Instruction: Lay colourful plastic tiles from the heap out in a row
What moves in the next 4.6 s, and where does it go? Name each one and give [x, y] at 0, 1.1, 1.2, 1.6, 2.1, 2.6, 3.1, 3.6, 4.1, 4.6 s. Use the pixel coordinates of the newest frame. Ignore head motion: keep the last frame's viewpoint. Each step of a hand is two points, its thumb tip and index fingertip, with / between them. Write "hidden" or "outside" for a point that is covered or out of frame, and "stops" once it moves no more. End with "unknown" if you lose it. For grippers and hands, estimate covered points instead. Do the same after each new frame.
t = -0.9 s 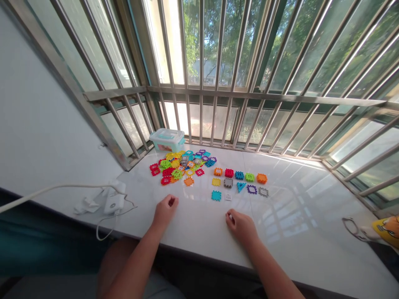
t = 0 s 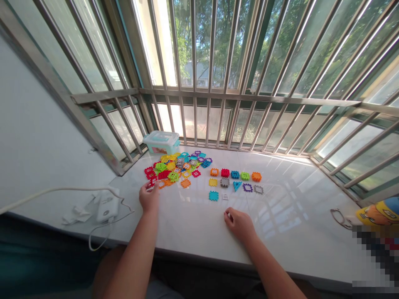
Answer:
red square plastic tile: [151, 184] [219, 210] [218, 211] [219, 211] [220, 213] [228, 170] stops
left hand: [158, 182]/[151, 182] [216, 217]/[215, 214] [217, 218]/[216, 215] [216, 210]/[216, 207] [215, 209]/[215, 206] [192, 185]/[193, 186] stops
right hand: [227, 214]/[228, 218] [223, 217]/[222, 205] [223, 217]/[222, 207] [223, 218]/[222, 207] [220, 218]/[220, 206] [228, 174]/[228, 167] [225, 174]/[225, 169] [224, 174]/[226, 169] [224, 175]/[225, 170] [222, 182]/[226, 185]

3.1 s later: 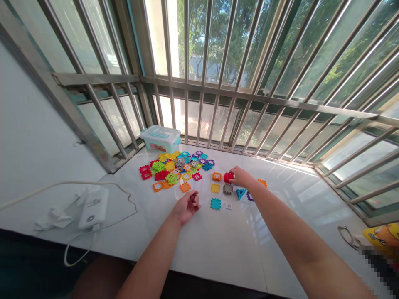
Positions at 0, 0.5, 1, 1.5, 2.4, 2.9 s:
right hand: [229, 180]/[229, 174] [228, 180]/[229, 175] [228, 181]/[229, 175] [228, 191]/[231, 194] [236, 228]/[241, 238] [236, 228]/[241, 238]

